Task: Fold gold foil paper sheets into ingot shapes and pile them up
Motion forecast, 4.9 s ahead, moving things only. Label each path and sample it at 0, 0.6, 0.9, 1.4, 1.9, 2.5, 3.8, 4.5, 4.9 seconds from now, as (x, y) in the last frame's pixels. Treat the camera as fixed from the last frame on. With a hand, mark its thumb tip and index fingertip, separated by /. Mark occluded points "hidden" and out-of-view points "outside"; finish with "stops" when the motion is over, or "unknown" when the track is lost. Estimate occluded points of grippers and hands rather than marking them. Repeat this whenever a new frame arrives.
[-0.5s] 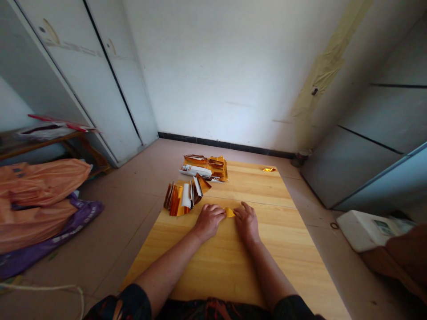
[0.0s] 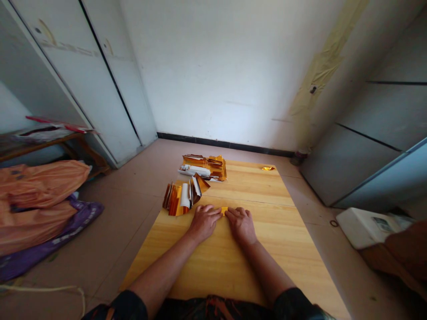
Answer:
folded gold foil ingot: (224, 211) (222, 212) (223, 211) (224, 210) (225, 210) (224, 204) stops
left hand: (215, 219)/(225, 215) (209, 223)/(218, 218) (216, 215)/(221, 212) (220, 212)/(221, 214) (221, 214)/(221, 213) (221, 208)/(222, 199) (226, 212)/(227, 216) (229, 211)/(227, 216) (230, 206)/(229, 212)
right hand: (229, 217)/(225, 214) (229, 218)/(225, 214) (229, 215)/(225, 215) (230, 213)/(227, 214) (230, 211)/(230, 216) (232, 207)/(230, 212) (234, 205)/(231, 207) (233, 206)/(230, 206) (235, 205)/(235, 206)

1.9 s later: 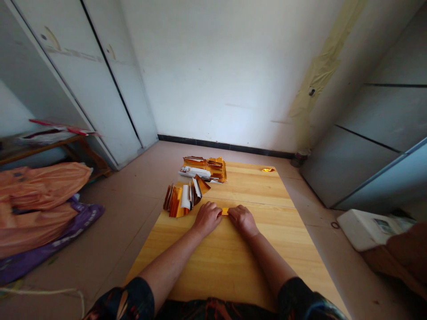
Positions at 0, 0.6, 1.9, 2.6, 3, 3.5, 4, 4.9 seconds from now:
left hand: (220, 215)/(221, 215) (221, 209)/(222, 201) (226, 213)/(227, 218) (228, 213)/(227, 217) (230, 207)/(228, 213) (230, 206)/(228, 213) (230, 208)/(228, 215) (232, 211)/(227, 218)
right hand: (229, 213)/(229, 217) (231, 208)/(229, 214) (233, 206)/(231, 209) (233, 207)/(230, 207) (234, 207)/(234, 208) (233, 209)/(233, 210) (233, 207)/(232, 206) (234, 206)/(231, 210)

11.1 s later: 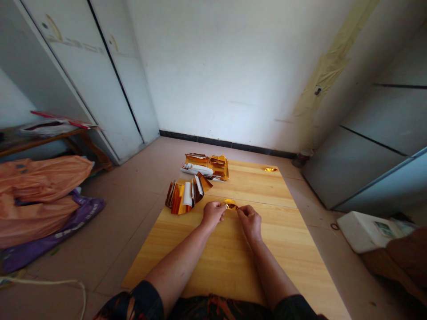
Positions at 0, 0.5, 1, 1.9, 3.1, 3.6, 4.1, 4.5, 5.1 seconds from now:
folded gold foil ingot: (230, 204) (227, 203) (227, 205) (225, 204) (275, 177) (273, 171) stops
left hand: (228, 205)/(224, 211) (231, 205)/(227, 209) (231, 204)/(227, 208) (231, 204)/(226, 209) (225, 216)/(224, 217) (225, 219)/(224, 221) (225, 219)/(224, 222) (222, 218)/(224, 221) (191, 202)/(190, 198)
right hand: (239, 208)/(239, 213) (238, 208)/(238, 212) (237, 208)/(236, 212) (236, 209)/(235, 212) (283, 180)/(281, 182) (279, 173)/(278, 175) (278, 177)/(278, 175) (231, 204)/(228, 205) (221, 216)/(217, 217)

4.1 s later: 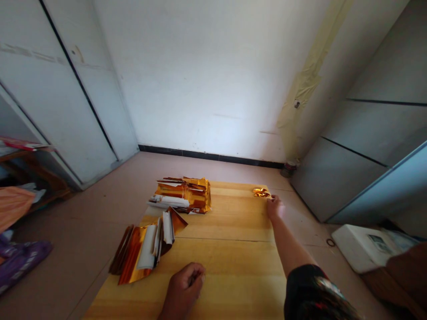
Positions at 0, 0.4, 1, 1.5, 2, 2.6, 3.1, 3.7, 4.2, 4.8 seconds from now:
gold foil sheet with white back: hidden hidden hidden hidden (142, 250) (148, 263) (149, 276) (197, 274) (205, 283) (212, 265)
left hand: (205, 275)/(204, 276) (199, 277)/(203, 281) (156, 256)/(155, 249) (135, 261)/(135, 246) (149, 254)/(144, 235) (155, 251)/(153, 250) (155, 244)/(148, 256) (191, 291)/(190, 296) (185, 271)/(188, 269) (202, 298)/(199, 255)
right hand: (268, 198)/(269, 196) (214, 247)/(210, 248) (200, 270)/(194, 273) (201, 270)/(195, 272) (200, 270)/(195, 273) (201, 270)/(195, 272) (201, 269)/(195, 272) (209, 270)/(203, 255) (228, 283)/(215, 270) (224, 247)/(219, 231)

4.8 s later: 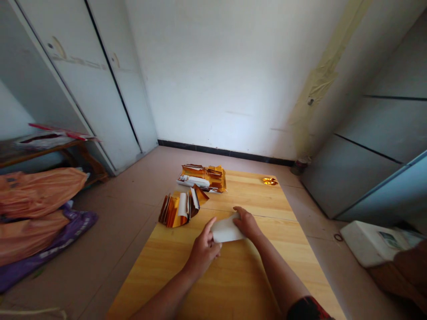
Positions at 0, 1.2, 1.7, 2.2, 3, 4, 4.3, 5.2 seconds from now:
left hand: (222, 244)/(218, 220) (228, 258)/(230, 242) (217, 240)/(225, 235) (226, 228)/(226, 226) (222, 229)/(225, 217) stops
right hand: (236, 219)/(232, 208) (232, 263)/(230, 245) (238, 254)/(234, 239) (236, 224)/(238, 216) (240, 222)/(238, 220) (239, 218)/(239, 219) stops

